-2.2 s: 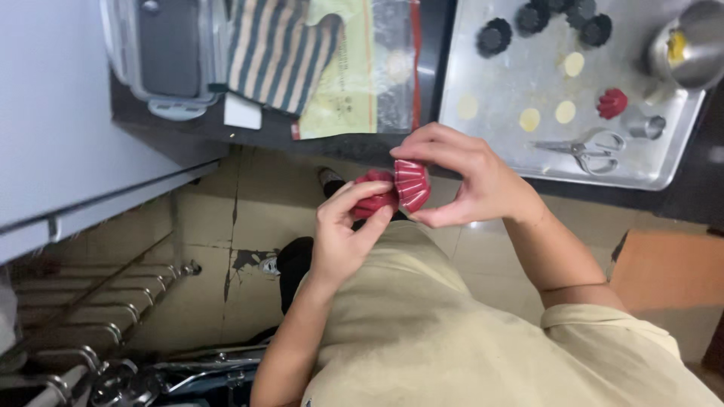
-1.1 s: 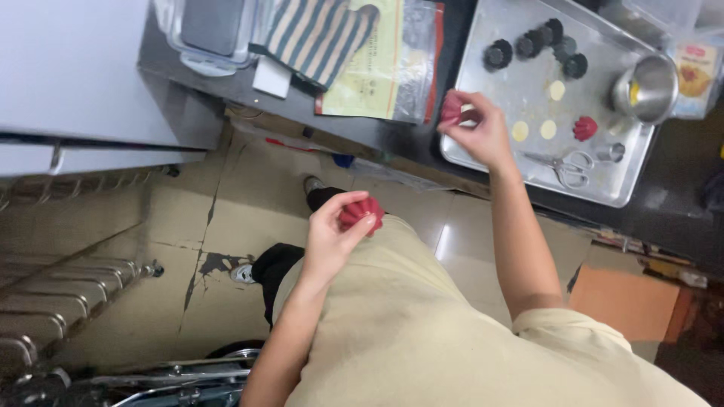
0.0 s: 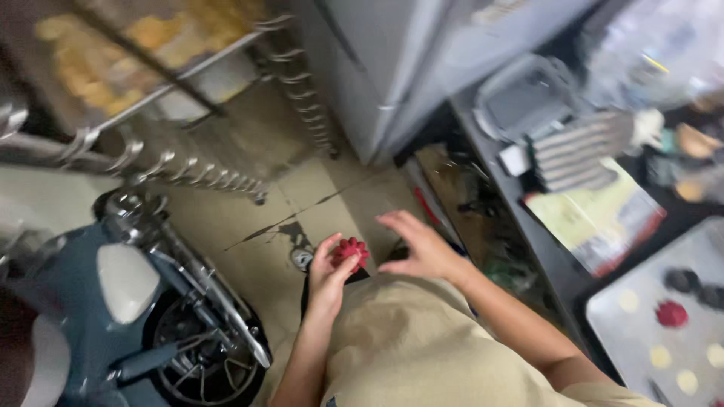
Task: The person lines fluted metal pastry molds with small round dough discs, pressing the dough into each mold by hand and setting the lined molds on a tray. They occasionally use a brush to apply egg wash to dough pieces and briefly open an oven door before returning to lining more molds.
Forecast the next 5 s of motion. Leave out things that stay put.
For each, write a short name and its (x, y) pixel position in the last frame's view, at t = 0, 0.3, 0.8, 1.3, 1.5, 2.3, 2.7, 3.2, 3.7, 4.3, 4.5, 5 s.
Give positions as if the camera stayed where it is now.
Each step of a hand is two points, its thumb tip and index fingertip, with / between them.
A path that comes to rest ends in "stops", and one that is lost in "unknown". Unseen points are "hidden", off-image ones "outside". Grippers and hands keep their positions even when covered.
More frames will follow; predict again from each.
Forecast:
red fluted mold: (351, 253) (232, 279) (128, 214) (105, 153) (62, 82) outside outside outside outside outside outside outside
left hand: (354, 253)/(339, 229) (244, 270)/(212, 254) (24, 177)/(33, 175) (44, 80)/(34, 79) outside outside outside outside outside outside outside outside
right hand: (384, 271)/(381, 222) (247, 296)/(217, 275) (109, 230)/(99, 210) (82, 161)/(85, 135) (30, 87)/(40, 61) outside outside outside outside outside outside outside

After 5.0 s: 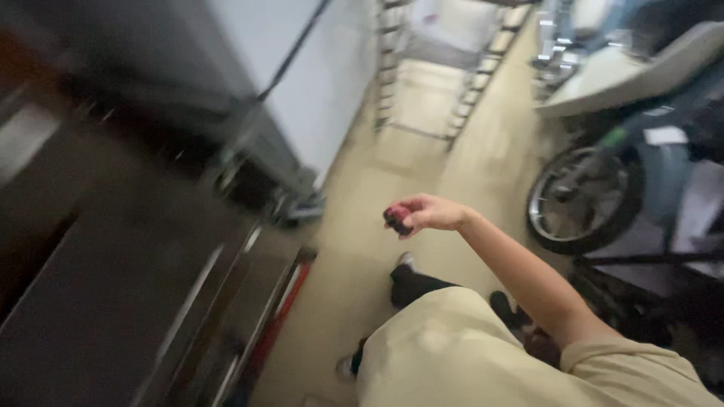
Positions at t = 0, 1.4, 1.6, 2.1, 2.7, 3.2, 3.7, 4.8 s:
red fluted mold: (398, 219) outside outside outside outside outside outside outside
left hand: (128, 371)/(144, 339) outside outside outside outside outside outside outside
right hand: (403, 223)/(381, 214) outside outside outside outside outside outside outside

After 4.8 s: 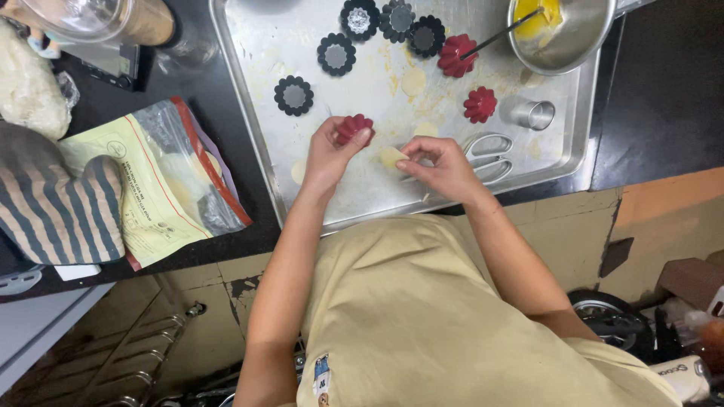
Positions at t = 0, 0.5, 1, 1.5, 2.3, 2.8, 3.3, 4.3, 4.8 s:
red fluted mold: (354, 130) (389, 134) (389, 139) (382, 146) (390, 150) (378, 147) (373, 148) (397, 153) hidden
red fluted mold: (480, 104) (480, 104) (480, 104) (480, 104) (480, 104) (480, 104) (480, 104) (422, 168) (405, 166)
round dough disc: (393, 158) (391, 152) (394, 153) (392, 160) (396, 162) (379, 158) (372, 156) (401, 160) hidden
left hand: (368, 129)/(362, 122) (365, 134)/(382, 127) (365, 136)/(382, 132) (396, 161)/(386, 138) (369, 150)/(385, 143) (382, 163)/(376, 137) (354, 152)/(361, 140) (378, 155)/(393, 143) (416, 179)/(405, 153)
right hand: (395, 167)/(397, 161) (400, 147)/(405, 140) (404, 151)/(406, 128) (407, 149)/(405, 137) (394, 161)/(401, 132) (567, 95)/(567, 85) (478, 127)/(502, 90) (415, 187)/(422, 139) (414, 197)/(415, 154)

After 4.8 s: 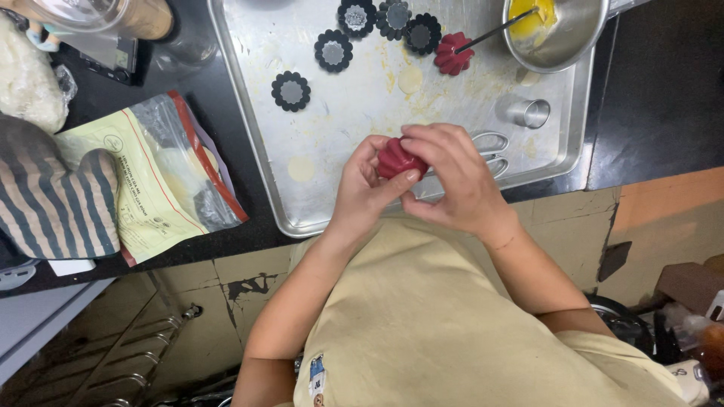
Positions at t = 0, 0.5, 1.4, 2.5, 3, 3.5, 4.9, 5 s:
red fluted mold: (400, 159) (434, 225) (406, 147) (472, 84) stops
black fluted mold: (291, 90) (291, 90) (291, 90) (373, 144) (348, 126) (341, 106) stops
left hand: (412, 175)/(401, 149) (430, 247)/(421, 212) (416, 155)/(405, 138) (352, 136)/(375, 131) (334, 113)/(352, 113) (153, 85)/(118, 64) (127, 67)/(82, 44) (151, 82)/(121, 63)
right hand: (410, 192)/(411, 147) (445, 240)/(449, 219) (406, 171)/(405, 131) (373, 172)/(370, 118) (347, 150)/(341, 105) (344, 127)/(336, 89) (345, 128)/(337, 88) (346, 134)/(338, 94)

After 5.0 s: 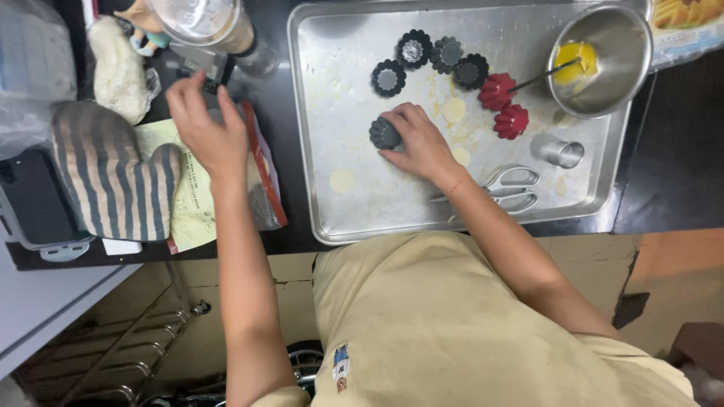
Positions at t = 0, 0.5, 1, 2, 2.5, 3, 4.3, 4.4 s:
round dough disc: (460, 156) (455, 159) (450, 161) (441, 159) (416, 167) (435, 168) (462, 185) (463, 185)
black fluted mold: (385, 132) (375, 137) (355, 116) (325, 127) (414, 152) (429, 161) (455, 169) (454, 168)
left hand: (222, 90)/(202, 71) (380, 151)/(381, 119) (356, 133)/(360, 100) (357, 129)/(338, 123) (395, 154)/(405, 155) (422, 171)/(427, 162) (430, 179)/(446, 174) (430, 177)/(446, 172)
right hand: (385, 154)/(383, 117) (444, 140)/(449, 127) (452, 167)/(458, 154) (443, 163)/(444, 159) (426, 170)/(425, 162) (445, 173)/(453, 155) (469, 186)/(483, 179) (469, 188)/(484, 183)

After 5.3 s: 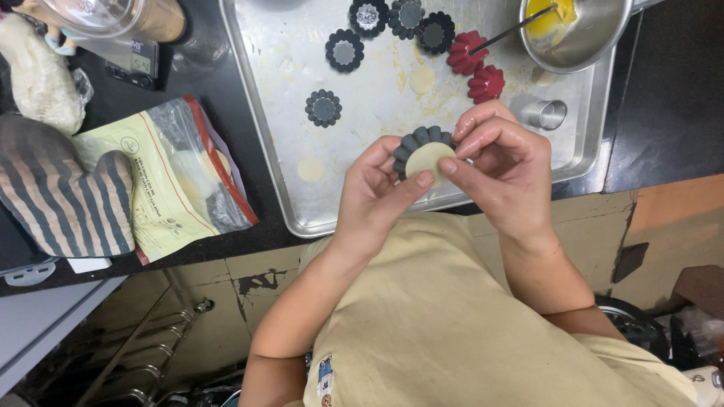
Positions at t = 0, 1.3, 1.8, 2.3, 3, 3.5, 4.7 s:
round dough disc: (430, 165) (435, 171) (434, 172) (434, 174) (443, 187) (441, 184) (429, 177)
black fluted mold: (423, 149) (432, 154) (431, 154) (432, 155) (435, 167) (432, 170) (421, 162)
left hand: (427, 175)/(422, 153) (407, 161)/(428, 149) (406, 158)/(429, 157) (403, 160)/(427, 158) (418, 165)/(440, 164) (442, 196)/(443, 167) (430, 181)/(429, 157)
right hand: (443, 164)/(461, 157) (435, 168)/(460, 145) (447, 162)/(461, 152) (456, 161)/(454, 131) (446, 174)/(451, 165) (446, 171)/(457, 154) (447, 163)/(454, 158)

